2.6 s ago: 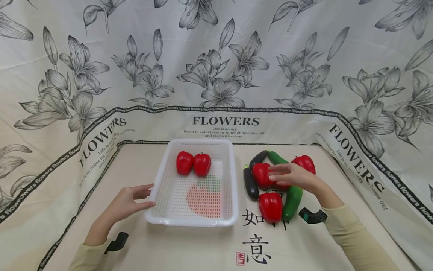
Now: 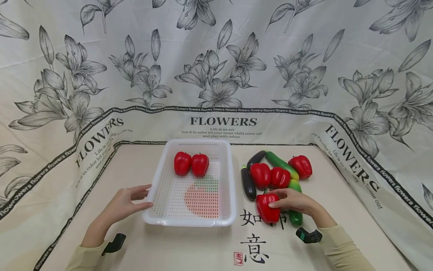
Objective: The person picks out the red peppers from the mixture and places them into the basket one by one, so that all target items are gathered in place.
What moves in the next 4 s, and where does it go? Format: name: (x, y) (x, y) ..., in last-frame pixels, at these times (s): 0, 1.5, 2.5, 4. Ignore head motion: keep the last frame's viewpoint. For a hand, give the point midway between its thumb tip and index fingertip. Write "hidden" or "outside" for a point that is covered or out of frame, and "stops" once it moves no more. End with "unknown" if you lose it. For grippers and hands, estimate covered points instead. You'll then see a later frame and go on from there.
red bell pepper: (268, 208) (269, 201) (260, 186) (238, 169)
right hand: (274, 199) (276, 192) (268, 176) (245, 162)

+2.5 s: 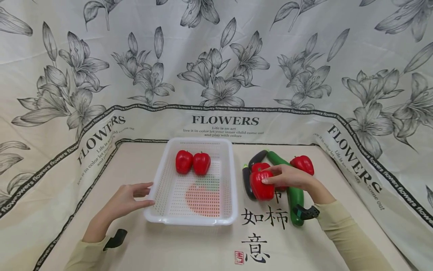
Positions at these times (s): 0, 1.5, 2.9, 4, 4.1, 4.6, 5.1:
red bell pepper: (262, 185) (240, 168) (216, 167) (201, 171) (200, 171) (195, 173) (189, 176)
right hand: (270, 175) (247, 161) (222, 160) (207, 165) (206, 165) (200, 167) (195, 169)

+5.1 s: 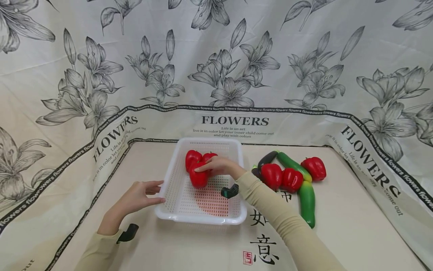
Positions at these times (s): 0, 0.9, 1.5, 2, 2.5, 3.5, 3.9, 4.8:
red bell pepper: (198, 175) (192, 180) (191, 181) stops
right hand: (204, 169) (199, 174) (198, 174) (198, 176) (198, 176) (204, 179) (205, 178) (211, 171)

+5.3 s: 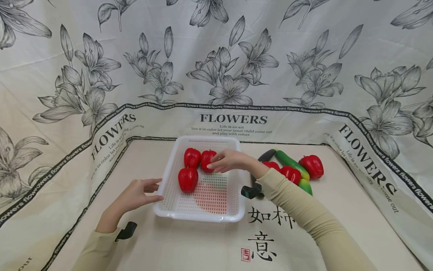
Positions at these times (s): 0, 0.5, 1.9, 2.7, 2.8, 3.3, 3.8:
right hand: (217, 164) (226, 159) (256, 154) (275, 150) (278, 150) (289, 150) (302, 153)

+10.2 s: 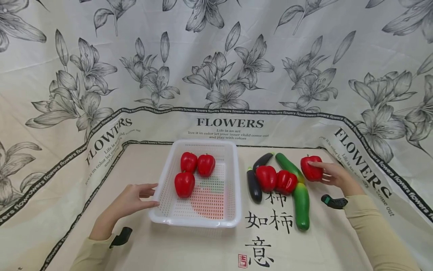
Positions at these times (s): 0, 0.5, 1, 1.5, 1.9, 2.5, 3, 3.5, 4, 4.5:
red bell pepper: (312, 168) (307, 166) (301, 166) (295, 166) (288, 166) (279, 164) (271, 162) (261, 159) (251, 159) (241, 160)
right hand: (322, 164) (315, 161) (310, 160) (302, 159) (296, 159) (285, 157) (278, 156) (268, 154) (257, 154) (248, 155)

